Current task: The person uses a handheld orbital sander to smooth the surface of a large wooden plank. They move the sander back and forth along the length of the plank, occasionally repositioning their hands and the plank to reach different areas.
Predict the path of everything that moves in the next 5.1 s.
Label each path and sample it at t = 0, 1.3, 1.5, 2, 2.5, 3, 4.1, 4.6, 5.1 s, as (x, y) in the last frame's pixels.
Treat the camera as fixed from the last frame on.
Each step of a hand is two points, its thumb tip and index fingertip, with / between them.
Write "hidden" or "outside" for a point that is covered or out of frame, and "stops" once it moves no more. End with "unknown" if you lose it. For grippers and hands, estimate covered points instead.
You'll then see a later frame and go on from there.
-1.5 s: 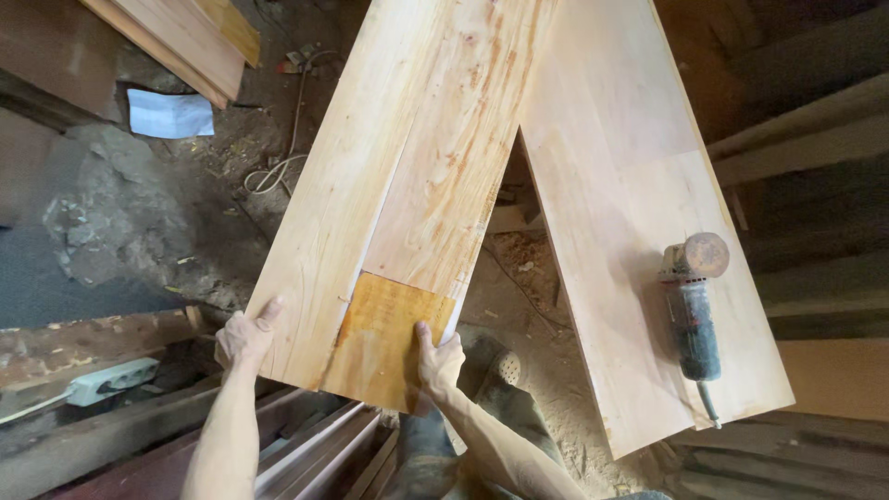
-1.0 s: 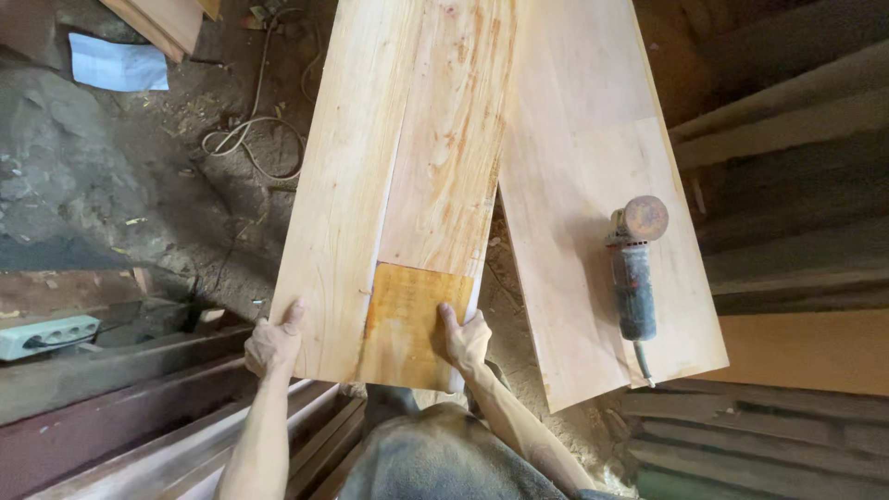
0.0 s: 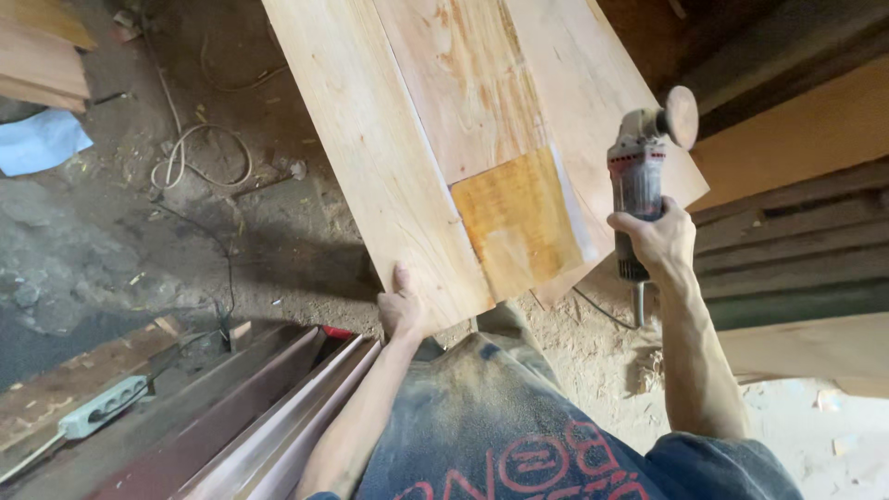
long wooden plank with yellow patch: (424, 90) outside outside outside outside outside outside outside outside
corded handheld sander: (639, 187) (423, 84) (389, 2) outside outside outside outside outside outside
left hand: (403, 266)/(403, 301) (355, 91)/(354, 106) (325, 48)/(324, 58) outside outside outside outside outside outside
right hand: (615, 222)/(637, 211) (383, 99)/(436, 117) (352, 21)/(405, 39) outside outside outside outside outside outside

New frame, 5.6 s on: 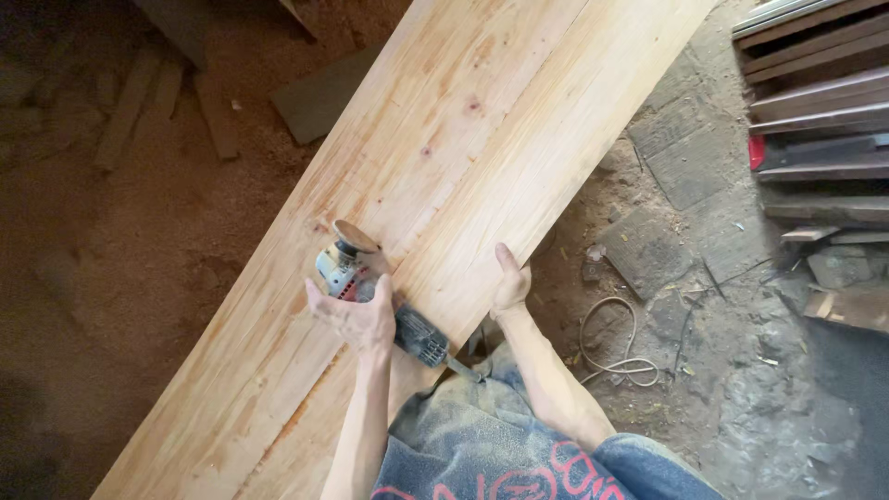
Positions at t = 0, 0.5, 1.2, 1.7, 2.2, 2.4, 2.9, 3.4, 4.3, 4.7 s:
long wooden plank with yellow patch: (403, 229) (397, 259) (519, 76) stops
corded handheld sander: (375, 294) (374, 304) (376, 303) (383, 300) (463, 281) (502, 247) (717, 66) outside outside outside
left hand: (387, 276)/(309, 275) (365, 296)/(327, 283) (369, 294)/(330, 282) (383, 276)/(341, 273) (450, 298)/(433, 267) (512, 310)/(510, 292) (768, 141)/(723, 136) (845, 27)/(775, 47) outside outside
right hand: (502, 247)/(508, 231) (494, 231)/(533, 227) (375, 222)/(378, 173) (438, 334)/(445, 287) (457, 291)/(443, 252) (501, 239)/(489, 227) (729, 46)/(680, 63) outside outside outside

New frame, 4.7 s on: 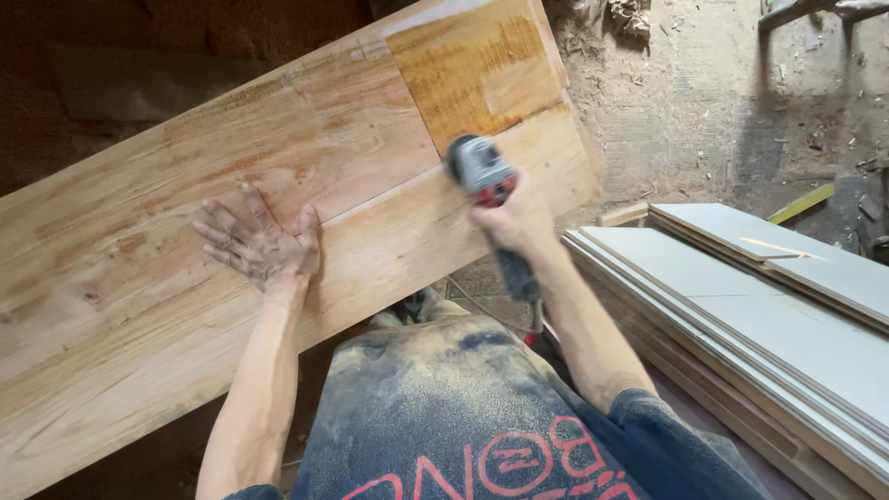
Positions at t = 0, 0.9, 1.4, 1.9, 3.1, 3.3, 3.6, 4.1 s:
corded handheld sander: (496, 211) (380, 234) (443, 96) (369, 110) (445, 109) (515, 98) (420, 196) (562, 179)
left hand: (313, 210)/(243, 182) (291, 211)/(250, 182) (305, 211)/(253, 184) (306, 221)/(267, 191) (309, 215)/(268, 185) stops
right hand: (472, 214)/(502, 179) (359, 245)/(387, 190) (407, 89)/(437, 61) (340, 121)/(367, 71) (417, 108)/(447, 67) (485, 88)/(509, 64) (403, 208)/(429, 153) (538, 172)/(566, 142)

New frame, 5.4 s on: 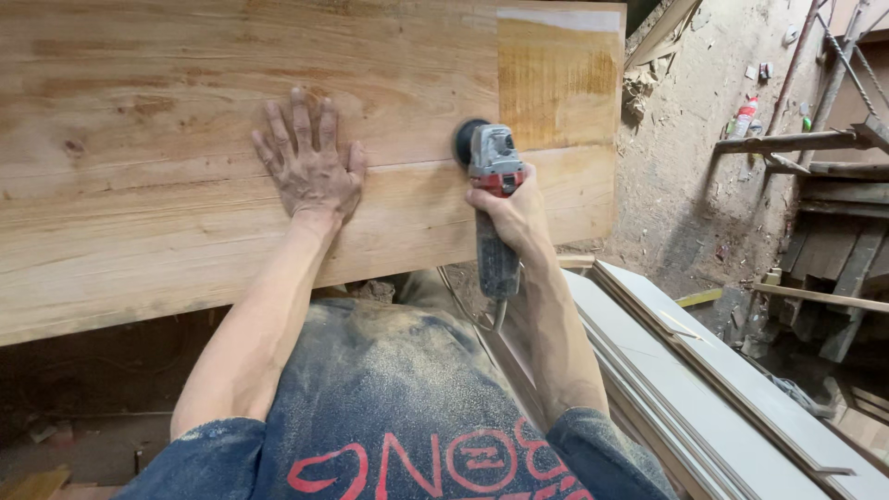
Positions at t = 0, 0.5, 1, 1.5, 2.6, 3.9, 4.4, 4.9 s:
corded handheld sander: (496, 204) (625, 143) (545, 132) (599, 138) (587, 77) (536, 171) (566, 210) (556, 189)
left hand: (361, 144)/(324, 96) (433, 138)/(401, 74) (429, 136)/(392, 78) (427, 138)/(393, 79) (423, 135)/(392, 84) (414, 124)/(395, 81) (436, 137)/(406, 78) (429, 133)/(405, 76)
right hand: (471, 194)/(504, 171) (609, 130)/(622, 118) (525, 133)/(553, 102) (584, 128)/(612, 109) (568, 62)/(596, 40) (518, 169)/(548, 139) (549, 205)/(580, 183) (538, 181)/(570, 164)

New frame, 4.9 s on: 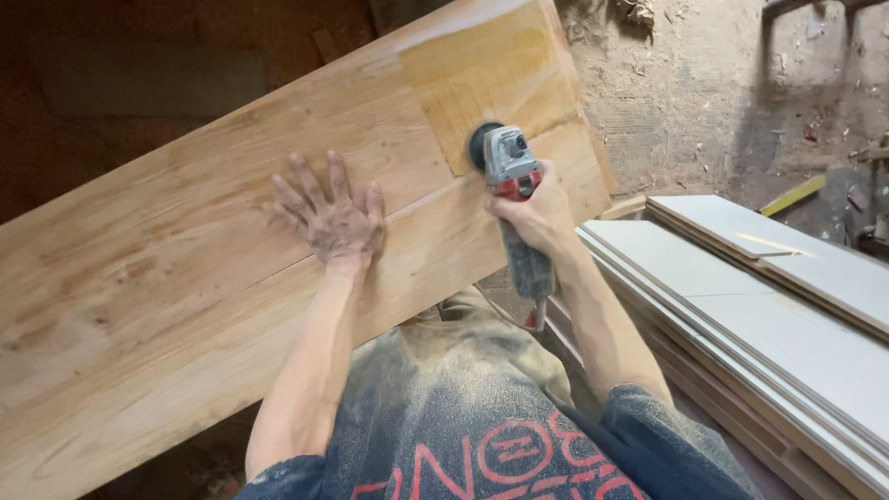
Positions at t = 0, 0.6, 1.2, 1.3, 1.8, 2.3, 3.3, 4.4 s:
corded handheld sander: (517, 204) (478, 226) (466, 235) (476, 234) (593, 197) (530, 274) (610, 249) (566, 290)
right hand: (492, 206)/(526, 170) (453, 218)/(485, 191) (445, 234)/(476, 195) (454, 238)/(485, 200) (573, 189)/(606, 166) (514, 286)/(546, 241) (589, 237)/(620, 222) (551, 299)/(576, 271)

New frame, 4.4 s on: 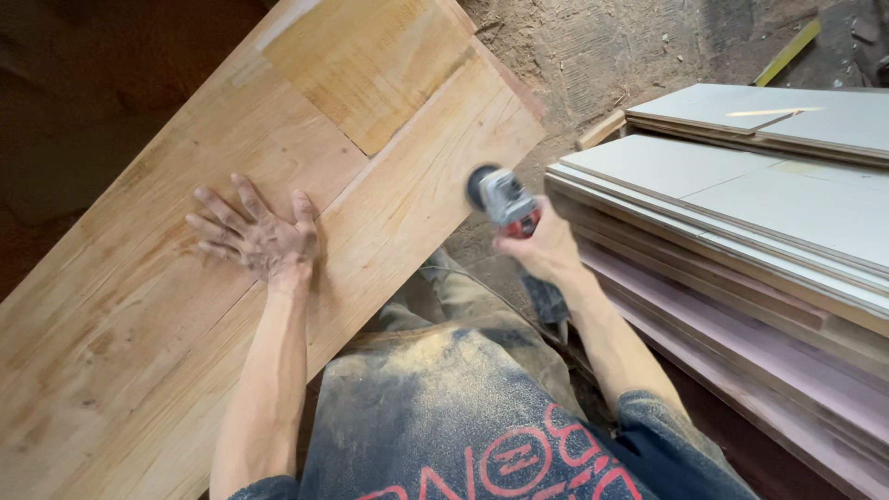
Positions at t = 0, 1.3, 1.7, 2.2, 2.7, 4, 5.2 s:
corded handheld sander: (518, 236) (518, 156) (470, 191) (469, 181) (383, 218) (440, 106) (374, 38)
left hand: (302, 195)/(233, 174) (298, 202)/(236, 177) (296, 202)/(233, 177) (298, 202)/(234, 175) (295, 203)/(240, 181) (294, 204)/(251, 184) (296, 206)/(251, 187)
right hand: (502, 250)/(525, 213) (494, 160)/(514, 125) (451, 204)/(469, 157) (444, 186)/(465, 152) (364, 238)/(383, 184) (413, 113)/(434, 66) (342, 47)/(365, 2)

